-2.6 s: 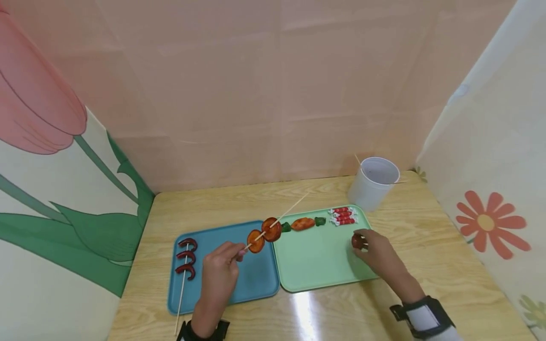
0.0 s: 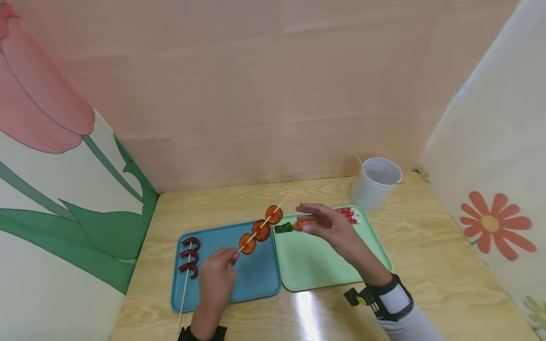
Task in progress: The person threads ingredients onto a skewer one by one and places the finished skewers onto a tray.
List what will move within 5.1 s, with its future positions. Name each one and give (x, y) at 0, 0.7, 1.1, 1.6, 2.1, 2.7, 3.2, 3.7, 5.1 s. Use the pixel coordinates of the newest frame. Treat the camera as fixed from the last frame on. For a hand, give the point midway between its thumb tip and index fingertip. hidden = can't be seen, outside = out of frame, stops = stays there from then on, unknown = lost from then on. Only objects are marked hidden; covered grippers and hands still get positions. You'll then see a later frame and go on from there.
wooden skewer with orange round slices: (258, 233) (206, 261) (208, 263) (208, 265) (208, 265) (207, 259) (208, 266) stops
orange round slice: (274, 214) (209, 244) stops
wooden skewer: (403, 183) (403, 183) (403, 183) (403, 183) (399, 184) (401, 170) (370, 196) (305, 226) (276, 222)
left hand: (250, 253) (219, 287) (223, 292) (224, 291) (226, 287) (231, 264) (274, 235) (289, 239) (275, 246)
right hand: (315, 216) (334, 226) (337, 226) (379, 203) (414, 181) (431, 161) (370, 193) (334, 219) (334, 217)

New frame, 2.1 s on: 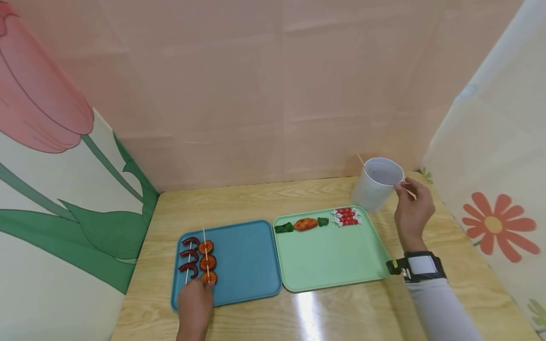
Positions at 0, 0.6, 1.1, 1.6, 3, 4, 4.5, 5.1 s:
wooden skewer: (401, 185) (403, 171) (373, 199) (306, 228) (276, 224) (280, 234) stops
small green pepper piece: (323, 222) (323, 222) (323, 222) hidden (322, 216) (309, 201) (306, 206) (303, 210)
left hand: (225, 287) (231, 265) (274, 236) (289, 240) (276, 247) (275, 254) stops
right hand: (416, 181) (434, 162) (372, 194) (335, 221) (335, 218) (322, 207) (319, 211) (316, 215)

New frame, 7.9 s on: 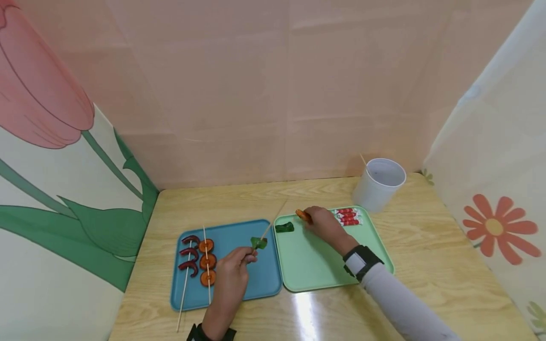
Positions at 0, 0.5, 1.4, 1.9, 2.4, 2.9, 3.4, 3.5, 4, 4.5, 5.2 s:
wooden skewer: (267, 229) (276, 233) (277, 233) (274, 232) (268, 236) (259, 233) (258, 235) (258, 234) (266, 240) (268, 245) (269, 244)
small green pepper piece: (259, 242) (265, 246) (267, 246) (271, 239) (268, 236) (257, 235) (255, 238) (255, 238) (261, 245) (265, 248) (266, 249)
orange chicken wing: (304, 216) (310, 188) (314, 186) (290, 207) (280, 216) (268, 217) (267, 220) (267, 219) (273, 227) (277, 232) (276, 231)
long green pepper piece: (285, 227) (285, 227) (285, 227) (285, 227) (283, 227) (282, 227) (283, 226) (283, 223) (291, 197) stops
left hand: (269, 254) (272, 259) (275, 260) (280, 254) (280, 252) (267, 250) (266, 254) (266, 254) (270, 261) (272, 264) (274, 264)
right hand: (319, 219) (321, 185) (324, 183) (302, 205) (290, 218) (298, 229) (299, 227) (298, 225) (304, 202) (310, 198) (306, 201)

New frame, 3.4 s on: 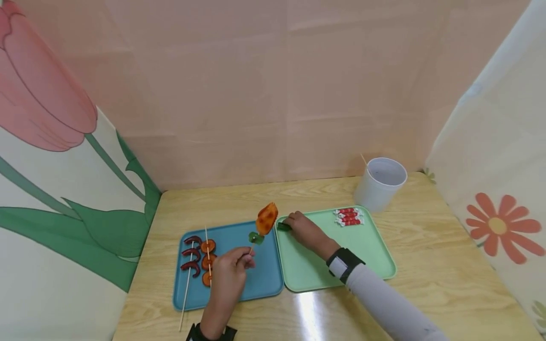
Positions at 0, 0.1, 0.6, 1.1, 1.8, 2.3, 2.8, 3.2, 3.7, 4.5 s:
wooden skewer: (259, 235) (259, 234) (267, 240) (270, 244) (271, 244) (272, 243) (273, 241) (274, 241) (272, 241) (270, 242)
small green pepper piece: (257, 238) (257, 238) (263, 245) (266, 248) (267, 249) (268, 248) (269, 245) (271, 244) (268, 244) (266, 247)
orange chicken wing: (267, 219) (268, 218) (274, 227) (278, 231) (278, 231) (280, 230) (281, 228) (282, 227) (279, 227) (276, 230)
long green pepper piece: (284, 226) (285, 223) (292, 197) (296, 193) (294, 195) (292, 194) (296, 193) (297, 191) (292, 191) (287, 197)
left hand: (267, 254) (267, 254) (272, 261) stops
right hand: (300, 227) (299, 225) (305, 202) (311, 198) (307, 200) (307, 200) (311, 197) (311, 196) (307, 196) (302, 199)

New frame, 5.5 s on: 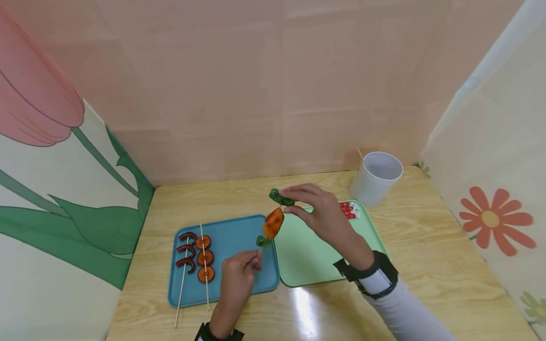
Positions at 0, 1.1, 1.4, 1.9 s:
wooden skewer: (267, 237) (219, 262) stops
small green pepper piece: (264, 242) (219, 270) stops
orange chicken wing: (273, 224) (220, 250) stops
long green pepper piece: (282, 198) (220, 231) stops
left hand: (273, 256) (236, 289) (234, 289) (235, 276)
right hand: (298, 202) (346, 199) (375, 167) (378, 155)

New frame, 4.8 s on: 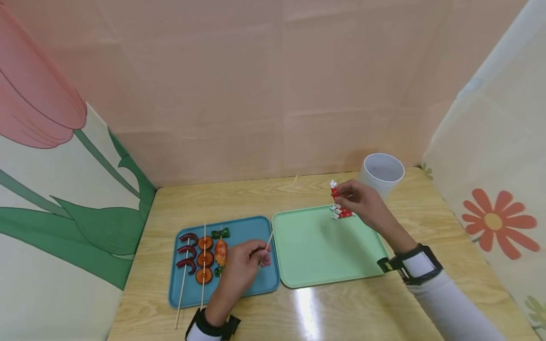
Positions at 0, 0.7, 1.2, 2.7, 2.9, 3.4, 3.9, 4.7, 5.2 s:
wooden skewer: (280, 216) (289, 226) (288, 226) (265, 226) (265, 226) (270, 229) (284, 233) stops
red and white crab stick: (335, 193) (317, 188) (308, 189) (268, 218) (269, 217) (275, 220) (289, 229) (291, 226) (290, 223)
red and white crab stick: (342, 210) (342, 210) hidden (340, 207) (340, 207) (327, 199) (310, 191) (312, 188) (299, 201)
left hand: (284, 251) (285, 260) (286, 261) (272, 257) (273, 257) (277, 259) (282, 267) (287, 265) (287, 263)
right hand: (349, 199) (332, 191) (323, 194) (356, 216) (357, 217) (340, 203) (326, 196) (328, 194) (314, 207)

